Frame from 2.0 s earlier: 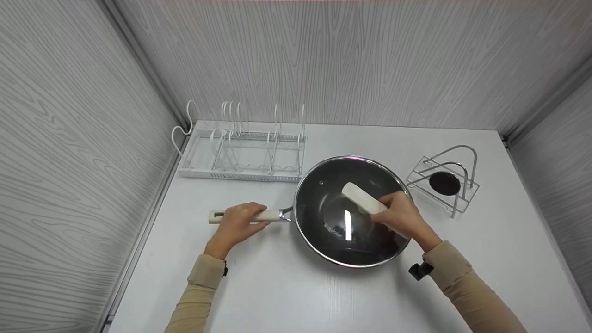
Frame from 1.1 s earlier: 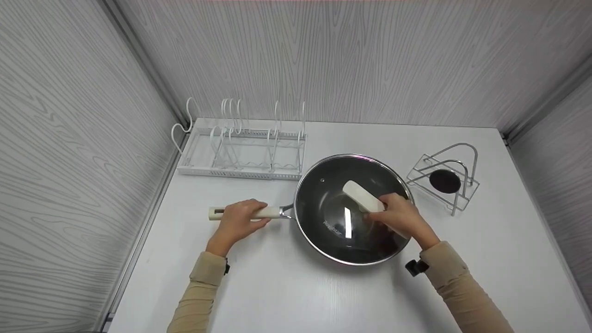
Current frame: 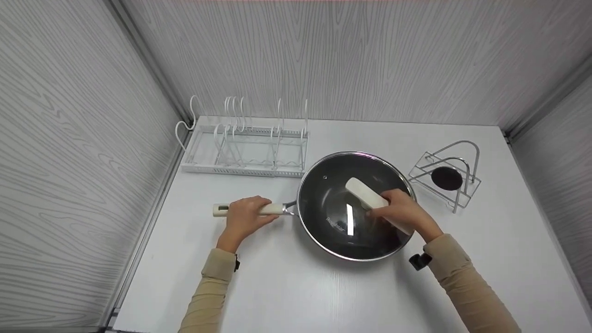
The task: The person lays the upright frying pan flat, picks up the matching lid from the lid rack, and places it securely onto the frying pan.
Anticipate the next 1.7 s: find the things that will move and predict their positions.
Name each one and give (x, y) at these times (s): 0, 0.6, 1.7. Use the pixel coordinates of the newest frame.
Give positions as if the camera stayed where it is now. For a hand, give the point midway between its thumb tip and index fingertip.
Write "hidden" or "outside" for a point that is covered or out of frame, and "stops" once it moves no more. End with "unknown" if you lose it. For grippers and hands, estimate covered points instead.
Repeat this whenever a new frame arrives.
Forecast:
right hand: (368, 208) (367, 208) (389, 205)

